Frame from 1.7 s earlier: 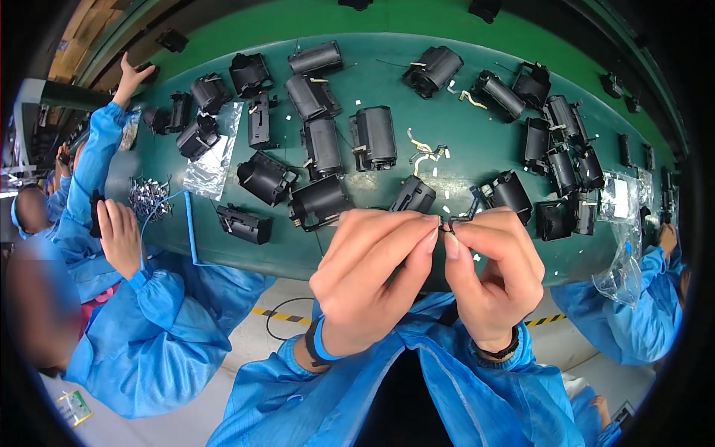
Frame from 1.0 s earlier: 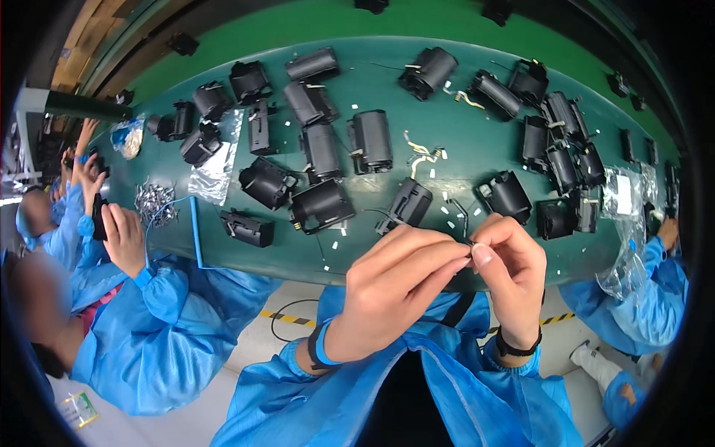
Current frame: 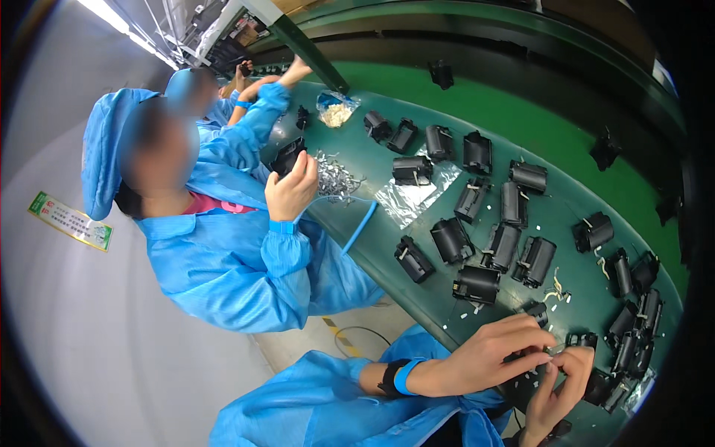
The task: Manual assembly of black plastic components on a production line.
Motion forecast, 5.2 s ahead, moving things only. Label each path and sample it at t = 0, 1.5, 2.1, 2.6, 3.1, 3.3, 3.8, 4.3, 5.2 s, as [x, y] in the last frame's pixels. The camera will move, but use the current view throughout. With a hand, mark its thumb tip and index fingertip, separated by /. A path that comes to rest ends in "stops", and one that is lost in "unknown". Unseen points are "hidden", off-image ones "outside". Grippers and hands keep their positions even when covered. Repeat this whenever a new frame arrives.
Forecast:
black plastic housing: [533, 314] [537, 338] [552, 340] [560, 339] [533, 337] [527, 330] [529, 320] [530, 323] [519, 350]
thin flex cable: [554, 353] [562, 338] [582, 343] [601, 347] hidden hidden hidden [578, 361] [552, 347]
left hand: [541, 357]/[549, 339] [519, 354]/[524, 337] [526, 362]/[541, 346] [534, 362]/[550, 345] [535, 343]/[550, 296] [519, 329]/[544, 294] [530, 337]/[545, 287] [521, 331]/[543, 290] [531, 367]/[557, 290]
right hand: [553, 360]/[557, 362] [584, 339]/[577, 341] [589, 345]/[583, 342] [619, 346]/[610, 338] [590, 332]/[584, 325] [580, 332]/[573, 327] [580, 333]/[572, 332] [598, 364]/[594, 357] [575, 342]/[572, 341]

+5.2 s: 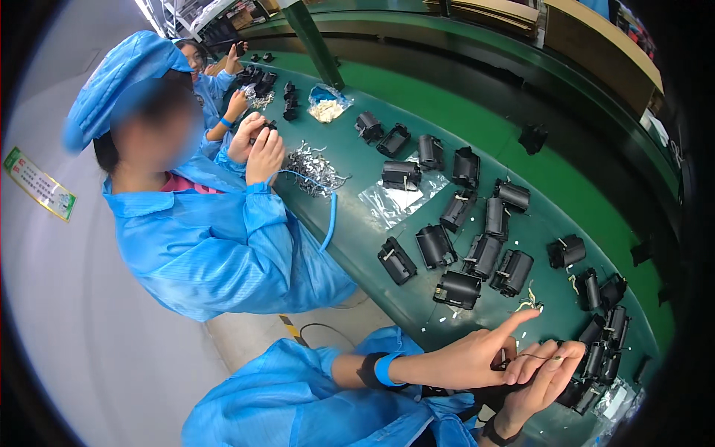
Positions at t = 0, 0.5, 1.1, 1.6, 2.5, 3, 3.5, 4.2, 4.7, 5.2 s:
black plastic housing: [500, 360] [534, 354] [475, 296] [489, 308] [488, 312] [488, 321] [486, 312] [485, 303] stops
thin flex cable: [534, 356] [536, 354] [538, 352] [544, 349] [533, 353] [524, 345] [516, 337] [509, 332] [527, 324] [517, 328]
left hand: [509, 376]/[536, 308] [529, 362]/[537, 333] [488, 292]/[488, 286] [501, 303]/[497, 294] [497, 303]/[493, 291] [490, 317]/[493, 293] [492, 299]/[490, 290] [491, 295]/[489, 283] [489, 301]/[487, 292] [489, 301]/[486, 298]
right hand: [556, 353]/[552, 352] [600, 360]/[585, 355] [544, 356]/[553, 356] [544, 354]/[555, 358] [532, 357]/[542, 366] [517, 350]/[530, 357] [509, 345]/[522, 346] [510, 341]/[518, 342] [527, 326]/[536, 328] [517, 332]/[527, 332]

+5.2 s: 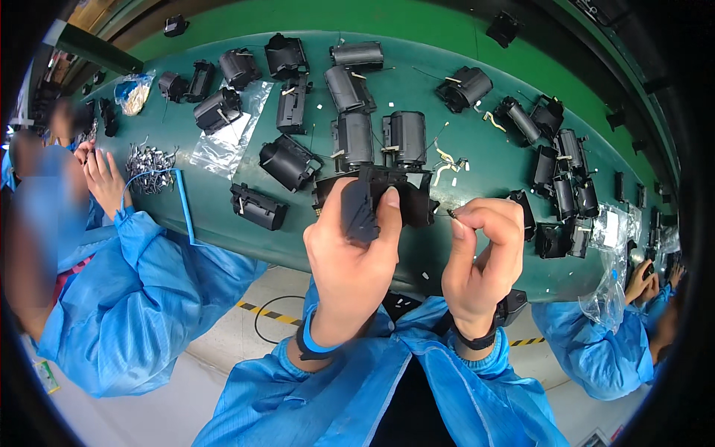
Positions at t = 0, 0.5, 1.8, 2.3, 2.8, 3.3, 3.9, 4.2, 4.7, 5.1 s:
black plastic housing: [384, 201] [388, 203] [430, 231] [424, 242] [427, 253] [423, 263] [419, 275] stops
thin flex cable: [447, 212] [445, 214] [472, 223] [440, 242] [432, 243] [429, 245] [420, 261] [424, 263] [429, 263] [431, 267]
left hand: [390, 196]/[383, 194] [397, 204]/[382, 203] [452, 262]/[420, 195] [422, 253]/[424, 238] [417, 246]/[416, 235] [420, 256]/[427, 231] [407, 266]/[418, 235] [413, 269]/[408, 246] [411, 266]/[412, 252] [409, 269]/[423, 252]
right hand: [451, 215]/[464, 214] [449, 222]/[463, 217] [456, 223]/[480, 206] [439, 250]/[458, 232] [434, 264]/[447, 243] [433, 269]/[446, 249] [431, 275]/[446, 256] stops

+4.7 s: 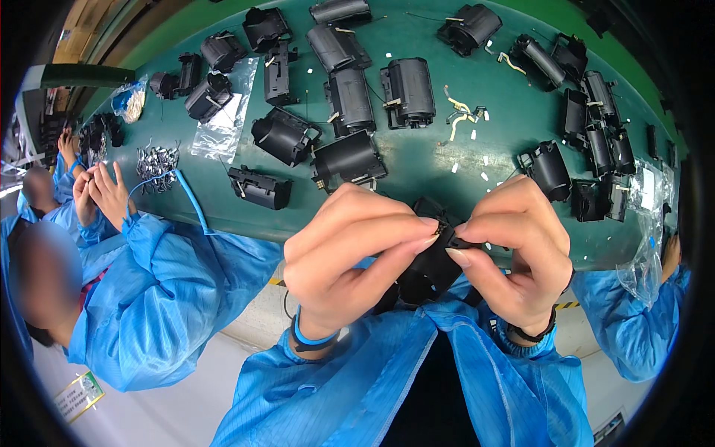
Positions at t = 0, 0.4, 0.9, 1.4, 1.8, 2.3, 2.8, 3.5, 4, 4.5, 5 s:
black plastic housing: [429, 253] [431, 253] [446, 228] [418, 191] [403, 179] [412, 178] [386, 177] [412, 174] [407, 176] [406, 182] [451, 184]
thin flex cable: [442, 232] [445, 238] [449, 244] [461, 221] [463, 193] [459, 183] [456, 180] [453, 176] [456, 169] hidden hidden
left hand: [422, 237]/[419, 221] [421, 241]/[432, 220] [428, 251]/[424, 236] [407, 257]/[422, 230] [411, 252]/[423, 226] [415, 230]/[417, 217] [402, 236]/[420, 227] [417, 226]/[418, 214] [410, 233]/[410, 219] [400, 222]/[391, 208] [449, 223]/[448, 207]
right hand: [448, 252]/[464, 229] [449, 253]/[465, 230] [449, 272]/[467, 235] [474, 245]/[496, 222] [456, 227]/[462, 214] [450, 223]/[461, 211] [442, 218]/[452, 204] [447, 209]/[464, 177] [441, 215]/[453, 174] [453, 236]/[428, 212] [472, 230]/[485, 215]

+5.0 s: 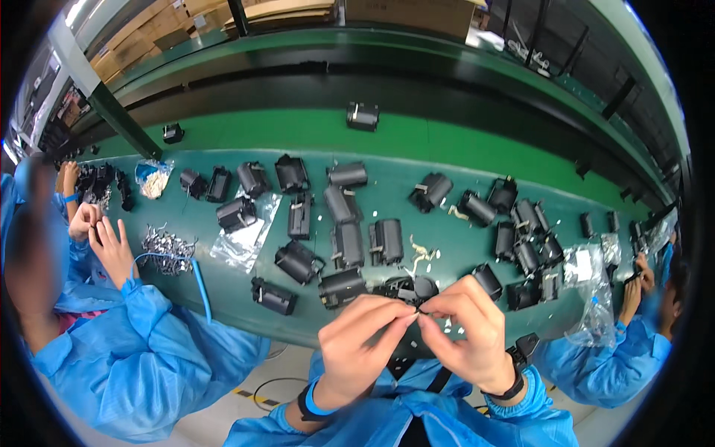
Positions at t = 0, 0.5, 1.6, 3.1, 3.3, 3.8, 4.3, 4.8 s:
black plastic housing: [408, 293] [423, 221] hidden hidden hidden hidden hidden hidden
thin flex cable: hidden hidden hidden [428, 260] [424, 259] [436, 258] [428, 255] [422, 287]
left hand: [407, 317]/[406, 305] [381, 302]/[387, 273] [393, 326]/[400, 314] [399, 331]/[401, 326] [394, 318]/[395, 313] [402, 291]/[402, 256] [409, 292]/[406, 264] [407, 297]/[408, 287]
right hand: [423, 320]/[429, 308] [449, 247]/[450, 232] [427, 172]/[425, 152] [438, 259]/[441, 253] [433, 260]/[437, 259] [435, 266]/[436, 243] [439, 271]/[437, 263] [427, 296]/[427, 285]

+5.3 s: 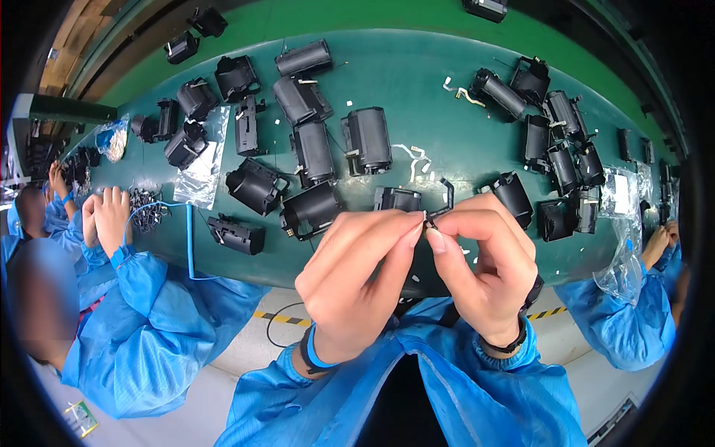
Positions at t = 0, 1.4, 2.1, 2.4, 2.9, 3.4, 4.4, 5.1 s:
black plastic housing: [398, 201] [398, 201] [405, 229] [367, 229] [372, 221] [377, 227] [376, 217] [347, 229]
thin flex cable: [442, 203] hidden [486, 220] [506, 261] [512, 246] [476, 237] [427, 212] [400, 218]
left hand: [412, 230]/[409, 213] [410, 260]/[398, 225] [380, 231]/[373, 177] [354, 216]/[335, 167] [380, 211]/[362, 189] [360, 211]/[346, 199] [367, 208]/[352, 187] [359, 212]/[330, 177]
right hand: [430, 233]/[441, 223] [443, 253]/[453, 231] [503, 224]/[514, 219] [498, 263]/[506, 253] [506, 253]/[523, 241] [490, 243]/[503, 240] [434, 223]/[444, 213] [412, 233]/[415, 207]

